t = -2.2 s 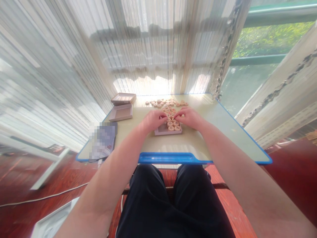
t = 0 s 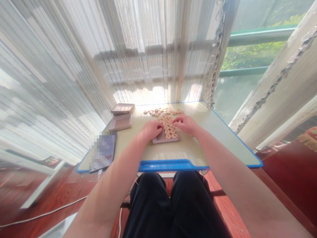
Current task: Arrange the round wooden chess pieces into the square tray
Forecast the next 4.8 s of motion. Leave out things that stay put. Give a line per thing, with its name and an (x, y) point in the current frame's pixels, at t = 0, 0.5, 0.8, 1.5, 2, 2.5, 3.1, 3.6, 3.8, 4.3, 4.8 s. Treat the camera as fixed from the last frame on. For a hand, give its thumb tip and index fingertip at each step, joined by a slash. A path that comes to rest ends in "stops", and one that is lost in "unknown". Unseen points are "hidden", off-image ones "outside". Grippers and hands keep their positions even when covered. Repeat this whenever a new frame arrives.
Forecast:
square tray holding chess pieces: (165, 134) (165, 134) (165, 134) (165, 134) (169, 135) (172, 137) stops
left hand: (160, 129)/(163, 130) (162, 128)/(165, 128) (161, 128)/(164, 129) (155, 124)/(155, 125) (157, 125)/(158, 126) (160, 127)/(162, 128) (152, 120)/(154, 117) (151, 120)/(153, 121) (150, 118)/(152, 123) (154, 115)/(153, 122) (151, 122)/(153, 121)
right hand: (175, 124)/(172, 124) (175, 123)/(173, 124) (175, 122)/(173, 123) (181, 121)/(182, 117) (179, 120)/(183, 115) (180, 120)/(181, 116) (186, 121)/(185, 118) (188, 118)/(186, 114) (182, 116)/(180, 114) (185, 119)/(185, 120) (189, 116)/(188, 113)

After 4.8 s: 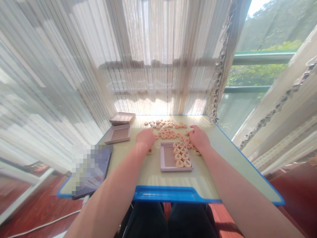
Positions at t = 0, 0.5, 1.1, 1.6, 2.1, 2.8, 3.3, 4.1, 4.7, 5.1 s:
round wooden chess piece with red character: hidden hidden hidden hidden hidden hidden hidden (187, 129) (164, 147) (164, 147)
left hand: (151, 135)/(153, 133) (158, 136)/(158, 135) (155, 125)/(158, 124) (150, 131)/(156, 124) (147, 140)/(149, 137) (149, 133)/(153, 132) (154, 130)/(153, 134) (157, 133)/(157, 136) (161, 140)/(158, 144) (162, 140)/(158, 143)
right hand: (192, 131)/(190, 127) (182, 136)/(179, 136) (186, 136)/(184, 133) (187, 131)/(185, 129) (187, 129)/(184, 127) (194, 127)/(189, 125) (191, 129)/(186, 129) (186, 130)/(186, 128) (165, 151)/(165, 151) (167, 149)/(165, 150)

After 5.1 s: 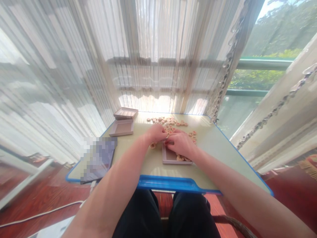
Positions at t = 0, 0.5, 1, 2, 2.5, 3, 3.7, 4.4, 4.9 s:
left hand: (164, 135)/(160, 138) (165, 135)/(160, 138) (162, 129)/(160, 133) (159, 130)/(163, 130) (150, 122)/(152, 119) (156, 120)/(156, 120) (154, 122)/(155, 122) (155, 122)/(155, 123) (157, 120)/(156, 124)
right hand: (169, 144)/(166, 145) (167, 142)/(165, 143) (171, 135)/(170, 136) (182, 132)/(179, 131) (186, 126)/(183, 126) (185, 123)/(184, 122) (178, 124)/(177, 125) stops

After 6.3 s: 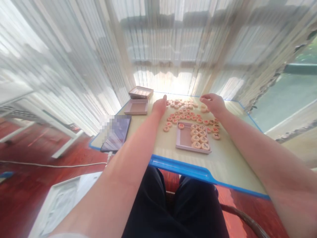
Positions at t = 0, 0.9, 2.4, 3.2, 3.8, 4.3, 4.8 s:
round wooden chess piece with red character: (202, 99) (191, 118) (181, 130) stops
left hand: (165, 95)/(169, 105) (169, 101)/(170, 111) (174, 105)/(170, 111) (174, 106)/(170, 111) (172, 108)/(170, 111) stops
right hand: (201, 99)/(201, 98) (191, 120)/(191, 119) (184, 130)/(181, 132) (183, 130)/(183, 131) (223, 106)/(219, 108) (221, 107)/(218, 110) (215, 108)/(215, 104)

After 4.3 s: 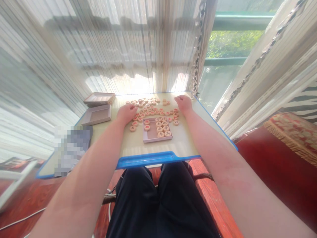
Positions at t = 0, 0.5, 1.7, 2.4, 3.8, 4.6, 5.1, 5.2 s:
right hand: (176, 98)/(176, 101) (172, 100)/(172, 97) (163, 108)/(163, 109) (165, 108)/(163, 106) (147, 119)/(148, 119) (147, 125)/(147, 128) (147, 127)/(150, 129) (147, 127)/(150, 129)

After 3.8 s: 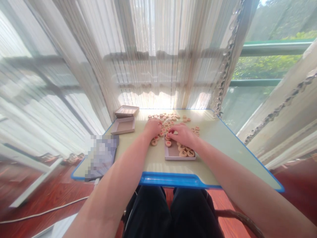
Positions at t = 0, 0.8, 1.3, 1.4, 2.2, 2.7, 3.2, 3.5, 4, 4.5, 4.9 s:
left hand: (160, 125)/(162, 125) (160, 124)/(162, 125) (160, 124)/(162, 125) (160, 124)/(162, 126) (158, 123)/(161, 122) (159, 123)/(165, 122) (163, 129)/(168, 128) (160, 128)/(167, 125) (158, 128)/(167, 124) (164, 126)/(165, 127) (165, 127)/(163, 129)
right hand: (169, 134)/(169, 135) (169, 141)/(169, 144) (169, 143)/(171, 146) (169, 143)/(172, 145) (172, 132)/(171, 131) (180, 128)/(177, 128) (177, 128)/(176, 130) (177, 126)/(173, 129) (182, 128)/(180, 128) stops

